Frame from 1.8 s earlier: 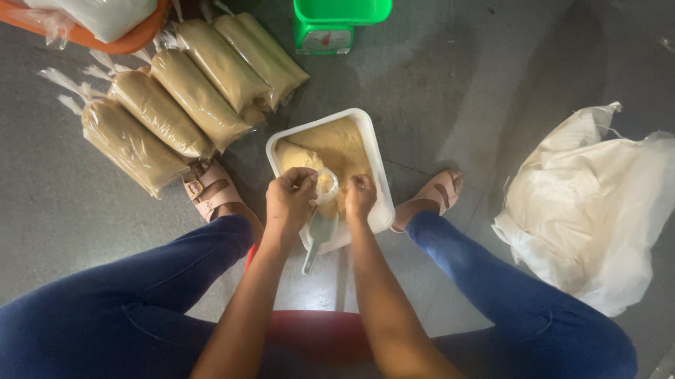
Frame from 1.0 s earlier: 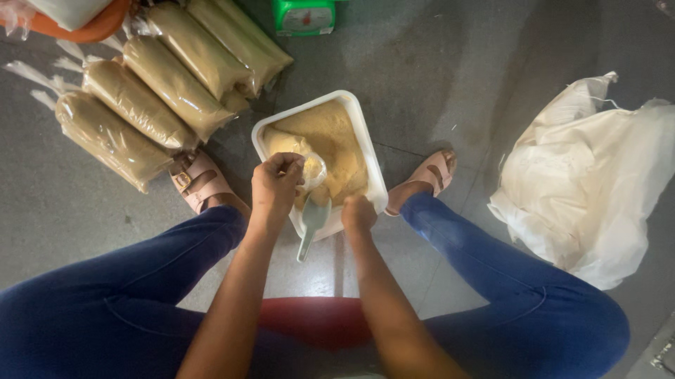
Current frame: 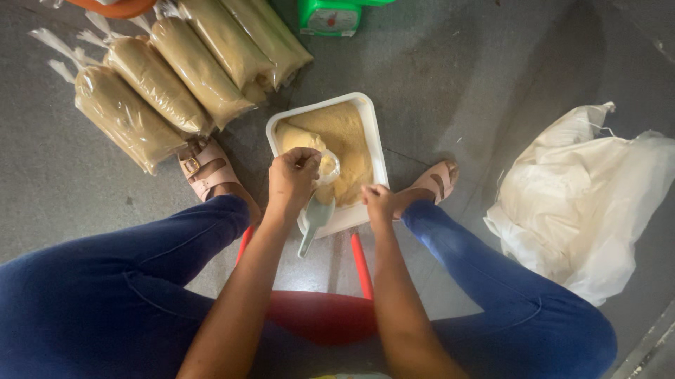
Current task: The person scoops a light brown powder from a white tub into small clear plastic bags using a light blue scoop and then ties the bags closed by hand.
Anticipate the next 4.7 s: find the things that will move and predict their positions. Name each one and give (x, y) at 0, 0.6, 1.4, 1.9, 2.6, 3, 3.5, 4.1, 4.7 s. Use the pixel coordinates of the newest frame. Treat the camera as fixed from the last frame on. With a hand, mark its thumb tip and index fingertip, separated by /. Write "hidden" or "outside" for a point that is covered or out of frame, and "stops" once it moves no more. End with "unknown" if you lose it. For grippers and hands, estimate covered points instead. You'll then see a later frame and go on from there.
light blue scoop: (316, 216) (316, 216) (321, 207) (354, 192) (367, 180) (354, 171) (349, 163) (357, 160) (333, 194)
clear bag of brown powder: (308, 149) (310, 147) (307, 147) (307, 148) (309, 146) (302, 148) (297, 143) (302, 144) (317, 172)
left hand: (317, 158)/(318, 156) (317, 157)/(320, 155) (319, 155)/(319, 155) (316, 150)/(316, 151) (324, 148)/(324, 147) (329, 154)/(330, 150) (329, 153)/(332, 150) (322, 141)/(322, 139) (322, 161)/(322, 158)
right hand: (363, 188)/(362, 187) (358, 175)/(358, 173) (314, 218)/(331, 220) (362, 197)/(366, 192) (380, 202)/(383, 189) (367, 194)/(374, 172) (374, 181)/(370, 178) (384, 188)/(384, 177) (346, 189)/(359, 169)

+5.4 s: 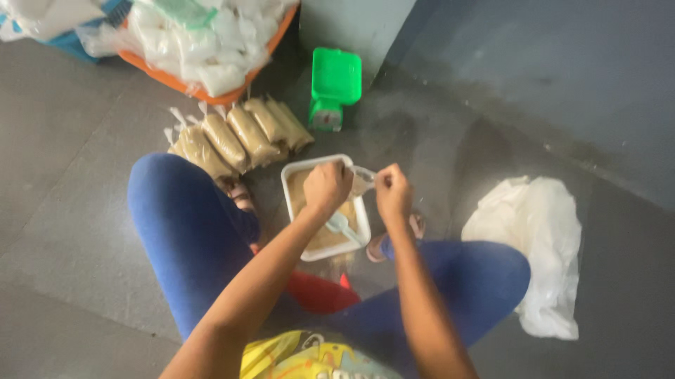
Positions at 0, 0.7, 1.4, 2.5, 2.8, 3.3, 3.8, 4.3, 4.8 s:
light blue scoop: (340, 224) (340, 224) (365, 218) (375, 205) (383, 190) (370, 178) (361, 161) (363, 202) (371, 221)
clear bag of brown powder: (356, 182) (342, 195) (346, 162) (340, 159) (342, 163) (322, 160) (320, 159) (344, 157) (350, 183)
left hand: (346, 167)/(341, 172) (342, 181)/(342, 180) (341, 157)/(341, 156) (336, 149)/(336, 151) (345, 152)/(346, 153) (353, 156)/(353, 157) (351, 152)/(350, 153) (343, 143)/(342, 145) (348, 174)/(343, 155)
right hand: (376, 173)/(378, 175) (356, 178)/(357, 177) (356, 204)/(354, 198) (378, 214)/(381, 211) (394, 199)/(403, 192) (379, 182)/(385, 166) (377, 161)/(378, 159) (371, 203)/(376, 200) (361, 168)/(366, 169)

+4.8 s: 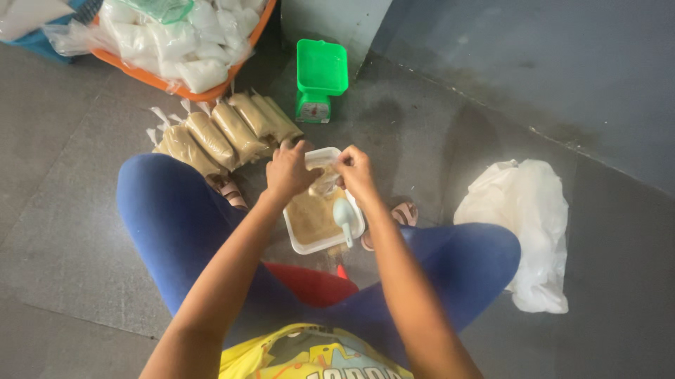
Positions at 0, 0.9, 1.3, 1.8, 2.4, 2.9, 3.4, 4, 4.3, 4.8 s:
clear bag of brown powder: (324, 179) (332, 187) (324, 192) (332, 186) (333, 152) (319, 115) (326, 95) (337, 92) (338, 146) (341, 146)
left hand: (320, 170)/(314, 151) (307, 173)/(309, 163) (343, 203)/(347, 178) (334, 188)/(343, 185) (335, 140)/(342, 139) (269, 23)/(287, 57) (253, 3)/(276, 43) (343, 121)/(347, 114) (324, 164)/(312, 89) (357, 155)/(355, 149)
right hand: (333, 163)/(338, 163) (349, 176)/(349, 171) (339, 175)/(336, 173) (338, 167)/(329, 160) (341, 124)/(340, 119) (337, 167)/(333, 135) (338, 146)/(335, 149) (333, 123)/(347, 78) (353, 117)/(347, 113) (345, 129)/(340, 126)

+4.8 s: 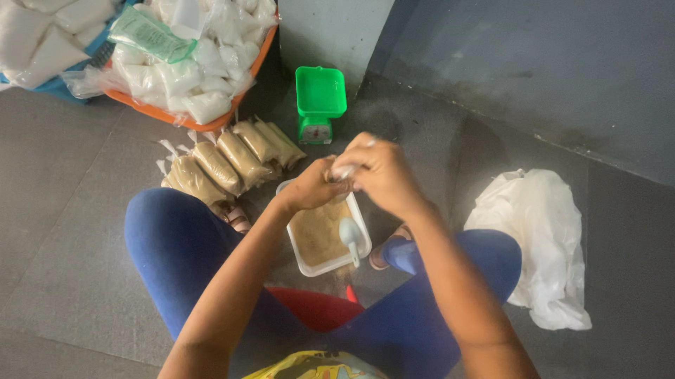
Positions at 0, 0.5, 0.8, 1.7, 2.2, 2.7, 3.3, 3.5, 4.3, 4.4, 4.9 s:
clear bag of brown powder: (340, 184) (343, 210) (326, 211) (473, 180) (321, 180) (304, 224) (317, 219) (315, 218) (303, 219) stops
left hand: (357, 191)/(355, 183) (360, 172)/(368, 193) (360, 204)/(358, 204) (429, 114)/(433, 108) (320, 159)/(321, 148) (302, 199)/(300, 195) (310, 210)/(308, 207) (308, 205)/(308, 203) (298, 200)/(296, 201) (297, 201)/(294, 201) (299, 206)/(298, 204)
right hand: (342, 171)/(337, 168) (403, 157)/(390, 132) (373, 196)/(379, 191) (423, 104)/(410, 99) (335, 147)/(333, 141) (321, 189)/(318, 193) (316, 200)/(311, 203) (315, 199)/(309, 199) (298, 201)/(304, 201) stops

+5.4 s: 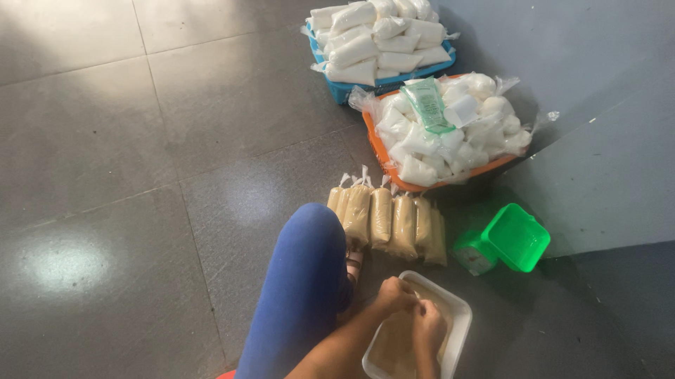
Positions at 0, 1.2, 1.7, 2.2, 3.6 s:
clear bag of brown powder: (407, 319) (406, 326) (408, 325) (406, 334) (436, 313)
left hand: (416, 302)/(414, 301) (413, 305)/(416, 298) (416, 309)/(418, 302) (415, 312)/(421, 307) (448, 312)/(451, 280)
right hand: (417, 304)/(417, 304) (415, 309)/(409, 312) (422, 307)/(415, 310) (421, 305)/(421, 310) (458, 293)/(452, 297)

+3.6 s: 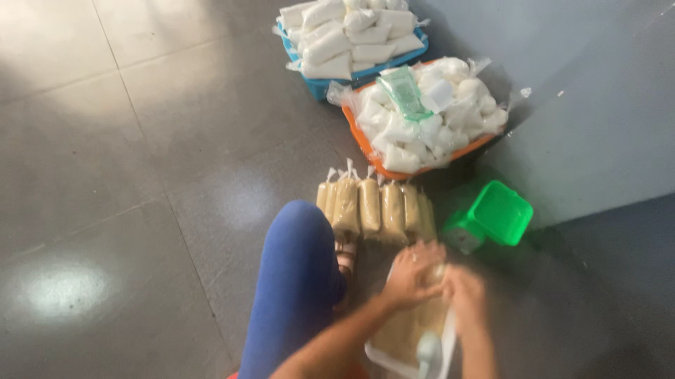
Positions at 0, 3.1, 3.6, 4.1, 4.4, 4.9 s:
clear bag of brown powder: (430, 290) (356, 199) stops
empty clear plastic bag: hidden (439, 74) (435, 76) (447, 129) (457, 174) (485, 297)
left hand: (441, 287)/(441, 256) (433, 84)/(435, 77) (434, 85)/(432, 81) (406, 42)/(407, 41) (443, 48)/(444, 49) (512, 292)/(521, 301)

